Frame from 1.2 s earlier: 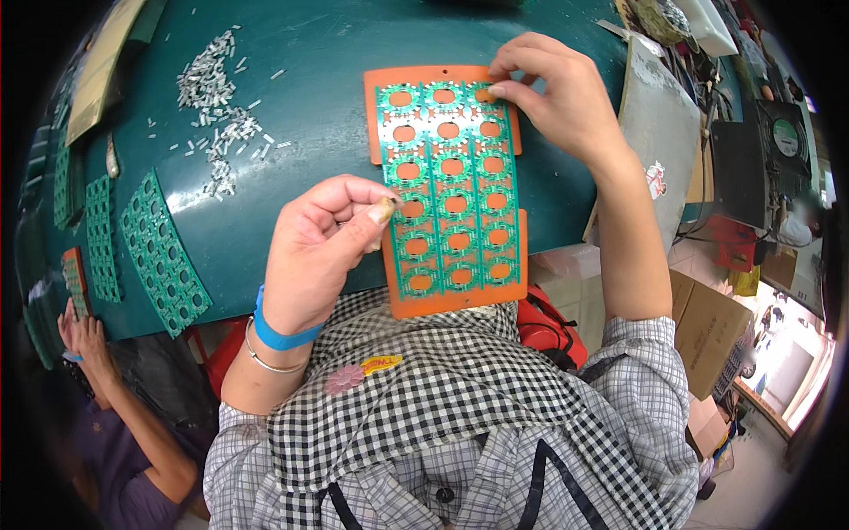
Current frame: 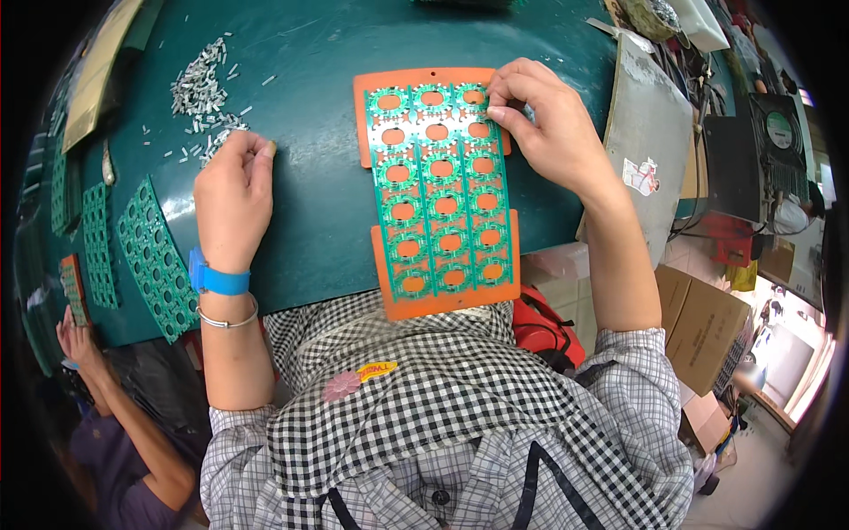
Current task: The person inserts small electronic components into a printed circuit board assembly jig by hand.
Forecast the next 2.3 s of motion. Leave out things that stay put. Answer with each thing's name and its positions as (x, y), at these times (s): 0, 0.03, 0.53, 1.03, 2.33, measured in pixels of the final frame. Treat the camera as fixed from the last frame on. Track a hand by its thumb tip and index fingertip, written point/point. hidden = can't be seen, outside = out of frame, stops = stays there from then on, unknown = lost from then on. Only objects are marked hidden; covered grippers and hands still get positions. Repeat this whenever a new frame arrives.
small dark electronic components: hidden hidden (266, 168) (347, 193) (289, 212)
left hand: (265, 145)/(261, 148) (265, 145)/(262, 150) (259, 155)/(263, 157) (342, 191)/(366, 173) (281, 171)/(304, 133)
right hand: (501, 108)/(505, 100) (501, 107)/(505, 100) (491, 105)/(494, 97) (492, 122)/(501, 108) (501, 145)/(505, 140)

